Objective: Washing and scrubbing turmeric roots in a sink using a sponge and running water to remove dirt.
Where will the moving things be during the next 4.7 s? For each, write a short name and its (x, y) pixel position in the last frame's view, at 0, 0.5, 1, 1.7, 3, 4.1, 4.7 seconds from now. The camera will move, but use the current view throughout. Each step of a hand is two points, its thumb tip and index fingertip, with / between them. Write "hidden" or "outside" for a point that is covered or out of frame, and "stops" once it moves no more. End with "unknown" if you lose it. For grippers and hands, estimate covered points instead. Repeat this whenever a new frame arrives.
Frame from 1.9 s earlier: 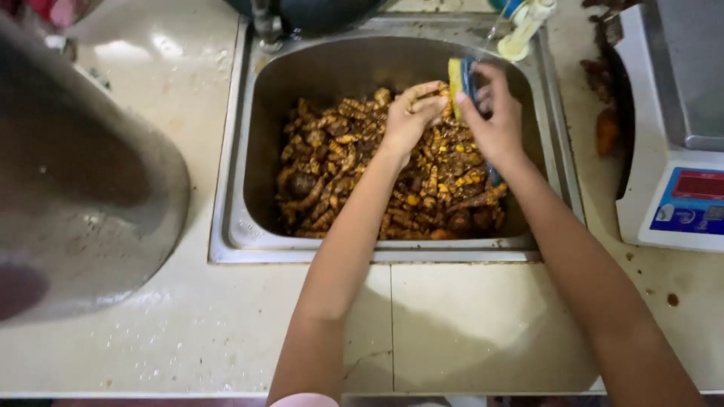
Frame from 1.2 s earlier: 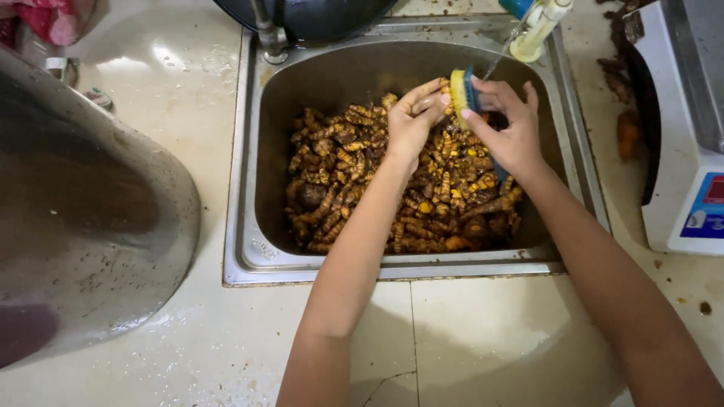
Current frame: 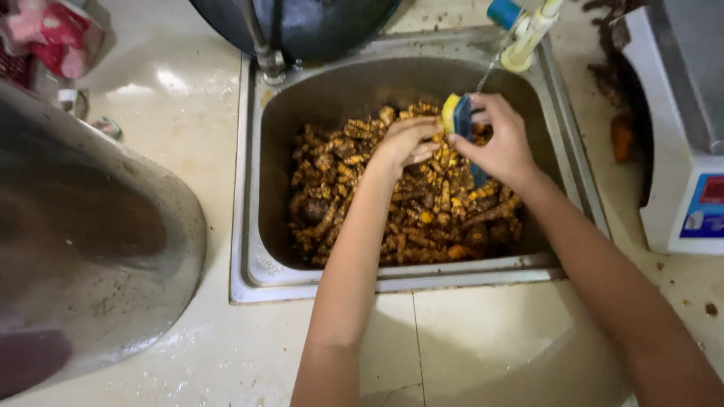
blue scrub brush with yellow bristles: (459, 122) (459, 123) (449, 135) (459, 130) (459, 129) (454, 123) (472, 113)
small slender turmeric root: (439, 125) (436, 133) (436, 130) (435, 127) (442, 111) (437, 107) (453, 110)
left hand: (440, 124)/(434, 118) (441, 129)/(435, 127) (433, 128)/(430, 133) (435, 127)/(432, 114) (443, 117)/(436, 101) (437, 113)/(430, 97) (453, 119)/(450, 93)
right hand: (452, 139)/(469, 100) (451, 141)/(459, 98) (447, 149)/(443, 116) (446, 139)/(459, 107) (456, 128)/(468, 91) (450, 130)/(463, 87) (469, 112)/(489, 72)

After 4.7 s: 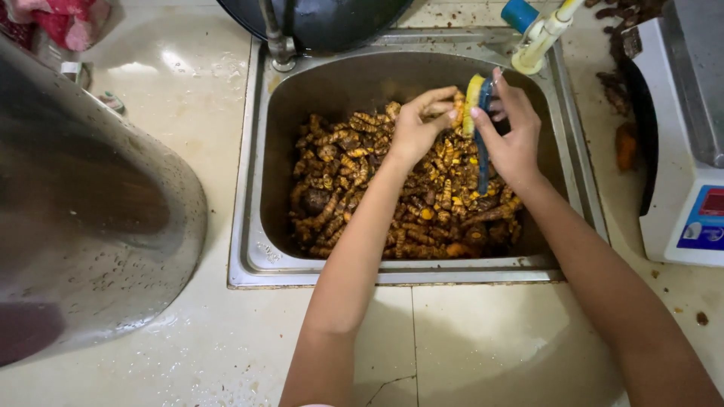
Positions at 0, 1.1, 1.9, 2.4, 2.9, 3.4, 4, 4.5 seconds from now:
blue scrub brush with yellow bristles: (478, 111) (481, 116) (484, 113) (504, 104) (485, 110) (475, 121) (479, 119) (506, 105)
small slender turmeric root: (458, 107) (463, 108) (463, 105) (480, 128) (466, 115) (454, 100) (460, 112) (459, 114)
left hand: (458, 116)/(457, 90) (467, 117)/(460, 90) (464, 119)/(464, 99) (487, 144)/(483, 115) (471, 117)/(473, 94) (458, 115)/(458, 88) (461, 122)/(461, 100) (456, 117)/(460, 106)
right hand: (475, 110)/(498, 71) (473, 113)/(500, 82) (481, 108)/(489, 89) (501, 93)/(517, 74) (479, 103)/(494, 82) (471, 111)/(484, 90) (477, 108)/(487, 90) (512, 84)/(531, 76)

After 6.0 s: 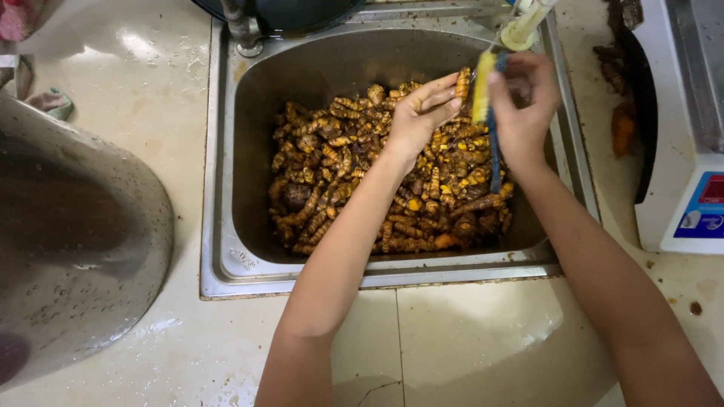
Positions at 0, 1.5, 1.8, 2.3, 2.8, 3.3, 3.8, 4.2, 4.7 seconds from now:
blue scrub brush with yellow bristles: (490, 93) (488, 100) (465, 109) (493, 89) (497, 76) (465, 99) (462, 112) (461, 104) (467, 104)
small slender turmeric root: (463, 84) (447, 93) (436, 101) (457, 84) (453, 79) (442, 91) (442, 91) (430, 96) (441, 77)
left hand: (460, 109)/(456, 76) (436, 92)/(448, 81) (443, 103)/(452, 88) (446, 96)/(451, 78) (446, 98)/(447, 71) (446, 91)/(446, 76) (440, 95)/(440, 78) (439, 103)/(445, 81) (440, 82)/(441, 69)
right hand: (492, 73)/(504, 62) (459, 97)/(477, 83) (443, 104)/(457, 93) (473, 83)/(492, 72) (482, 81)/(512, 67) (458, 101)/(479, 63) (447, 113)/(465, 82) (444, 108)/(457, 83) (454, 104)/(457, 87)

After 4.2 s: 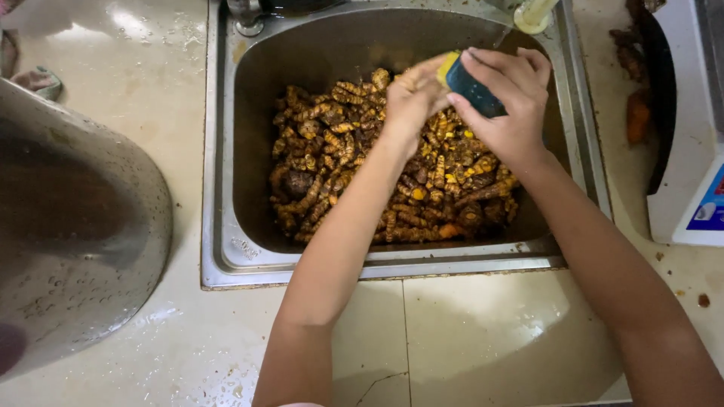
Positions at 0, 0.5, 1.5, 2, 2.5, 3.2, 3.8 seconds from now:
blue scrub brush with yellow bristles: (468, 84) (475, 84) (464, 74) (471, 78) (468, 87) (522, 105) (508, 108)
small slender turmeric root: (436, 77) (448, 56) (407, 100) (421, 93) (426, 75) (491, 31) (478, 44)
left hand: (444, 85)/(452, 61) (447, 61)/(448, 48) (424, 79)/(423, 90) (432, 74)/(431, 78) (425, 63)/(428, 62) (496, 45)/(491, 15) (492, 25)/(475, 52)
right hand: (450, 89)/(465, 61) (461, 84)/(466, 65) (420, 114)/(408, 108) (446, 99)/(440, 97) (455, 94)/(473, 62) (506, 100)/(556, 70) (495, 115)/(543, 66)

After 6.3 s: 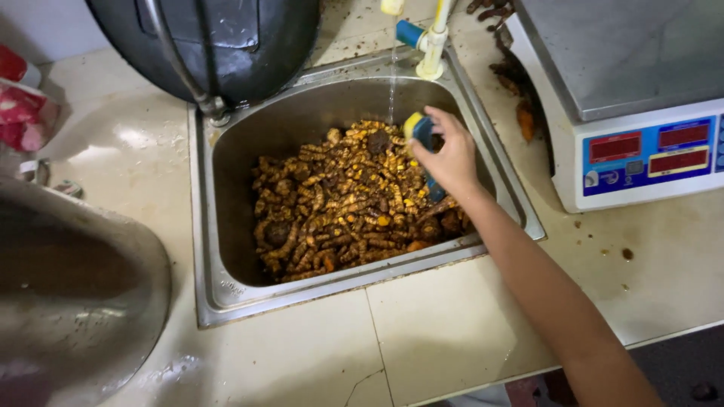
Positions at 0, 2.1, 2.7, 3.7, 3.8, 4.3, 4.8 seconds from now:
blue scrub brush with yellow bristles: (421, 136) (415, 140) (427, 132) (405, 152) (402, 152) (407, 144) (421, 125)
left hand: (82, 287)/(79, 266) (418, 59)/(431, 23) (379, 110)/(380, 103) (301, 188)/(305, 163) (306, 180)/(308, 163) (305, 191)/(303, 159) (351, 121)/(355, 118)
right hand: (411, 146)/(426, 113) (405, 147)/(413, 117) (412, 148)/(434, 121) (404, 171)/(403, 134) (405, 174)/(402, 136) (405, 166)/(404, 124) (411, 138)/(434, 96)

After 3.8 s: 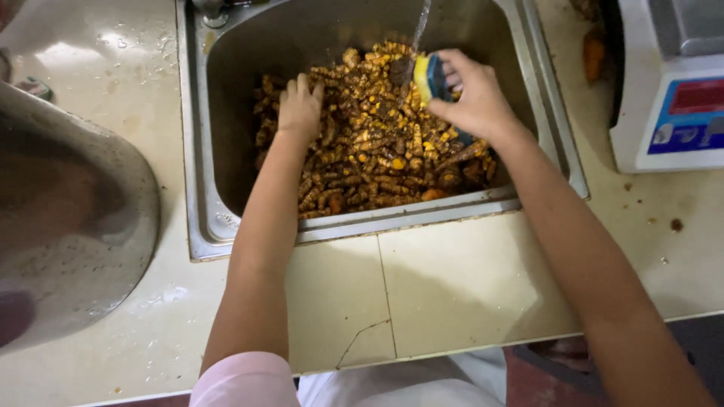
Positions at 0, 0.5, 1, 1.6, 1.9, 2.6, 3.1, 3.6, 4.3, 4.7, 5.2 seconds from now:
blue scrub brush with yellow bristles: (431, 80) (439, 71) (459, 48) outside (432, 34) (403, 37) (410, 51) (417, 5) (401, 25) (439, 3) (409, 17)
thick brown turmeric root: hidden hidden (379, 49) (417, 65) (420, 66) (393, 35) (402, 44) (409, 51) (397, 44) (396, 39) (401, 52)
left hand: (314, 108)/(317, 89) (312, 122)/(312, 84) (376, 33)/(380, 34) (412, 31)/(425, 38) (413, 36)/(418, 41) (389, 30)/(405, 35) (388, 38)/(405, 40) (390, 17)/(418, 37) (387, 27)/(409, 41) (360, 17)/(413, 23) (389, 33)/(409, 34)
right hand: (432, 108)/(434, 61) (432, 98)/(439, 46) (445, 63)/(482, 10) outside (420, 45)/(422, 24) (398, 47)/(391, 31) (407, 61)/(402, 27) (414, 5)/outside (394, 46)/(391, 7) outside (396, 20)/(395, 4)

